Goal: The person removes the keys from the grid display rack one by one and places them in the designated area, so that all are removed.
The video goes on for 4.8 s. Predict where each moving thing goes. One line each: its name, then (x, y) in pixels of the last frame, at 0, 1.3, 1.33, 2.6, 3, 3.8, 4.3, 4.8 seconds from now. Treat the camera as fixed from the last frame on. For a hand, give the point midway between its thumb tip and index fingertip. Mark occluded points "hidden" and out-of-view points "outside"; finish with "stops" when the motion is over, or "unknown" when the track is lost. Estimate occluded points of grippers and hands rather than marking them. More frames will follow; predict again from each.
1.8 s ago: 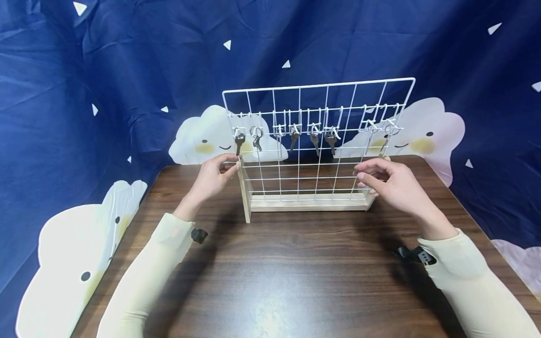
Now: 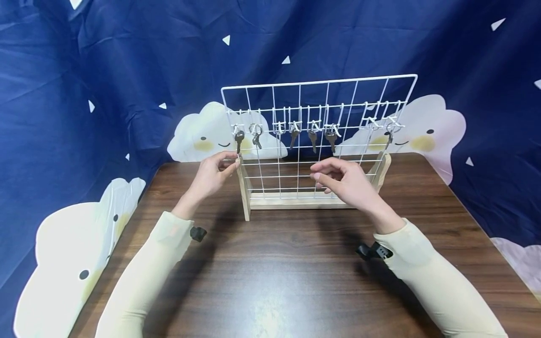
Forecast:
right hand: (319, 173) (292, 173) (291, 173) (269, 165) (264, 162) (251, 153) (250, 147) (248, 144)

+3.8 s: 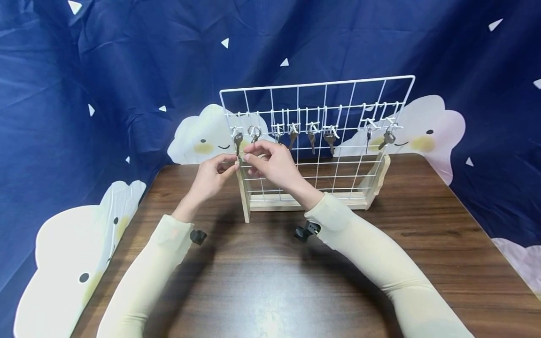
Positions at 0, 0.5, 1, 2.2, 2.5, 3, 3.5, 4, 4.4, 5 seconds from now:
right hand: (250, 155) (248, 149) (247, 146) (244, 147) (243, 147) (242, 147) (241, 147) (241, 148) stops

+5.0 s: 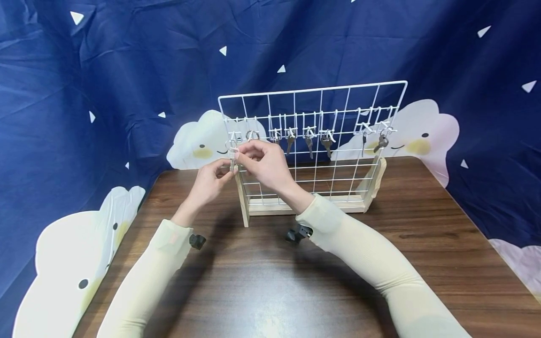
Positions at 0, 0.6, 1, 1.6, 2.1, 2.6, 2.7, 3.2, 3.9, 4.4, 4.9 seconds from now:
silver key on a ring: (232, 154) (235, 166) (240, 173) (246, 184) (249, 195) (251, 206) (252, 208) (253, 216) (255, 225) (256, 230) (258, 234)
right hand: (242, 155) (244, 165) (249, 172) (256, 184) (259, 193) (260, 202) (261, 205) (261, 213) (264, 224) (265, 229) (267, 232)

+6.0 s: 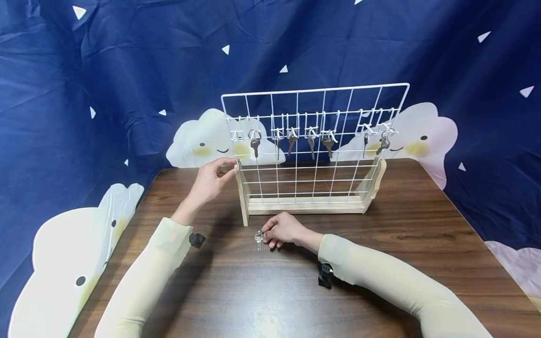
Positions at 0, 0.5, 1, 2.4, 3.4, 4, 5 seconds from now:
right hand: (270, 235) (271, 229) (270, 220) (268, 182) (265, 159) (265, 151) (260, 153)

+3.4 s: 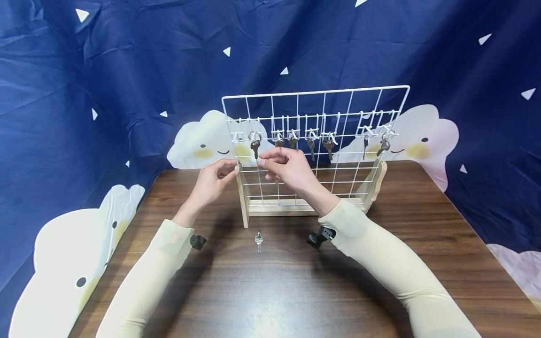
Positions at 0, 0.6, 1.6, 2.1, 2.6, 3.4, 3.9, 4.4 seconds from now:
silver key on a ring: (255, 145) (255, 145) (254, 146) (254, 147) (254, 148) (254, 152) (254, 155) (253, 160)

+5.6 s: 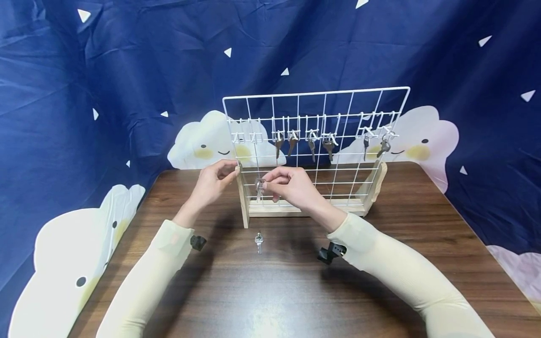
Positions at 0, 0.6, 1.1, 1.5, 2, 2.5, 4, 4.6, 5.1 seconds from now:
silver key on a ring: (260, 187) (262, 203) (266, 213) (267, 220) (267, 226) (269, 234) (266, 243) stops
right hand: (269, 184) (272, 200) (275, 210) (277, 216) (277, 223) (277, 230) (281, 229) (281, 221) (283, 209)

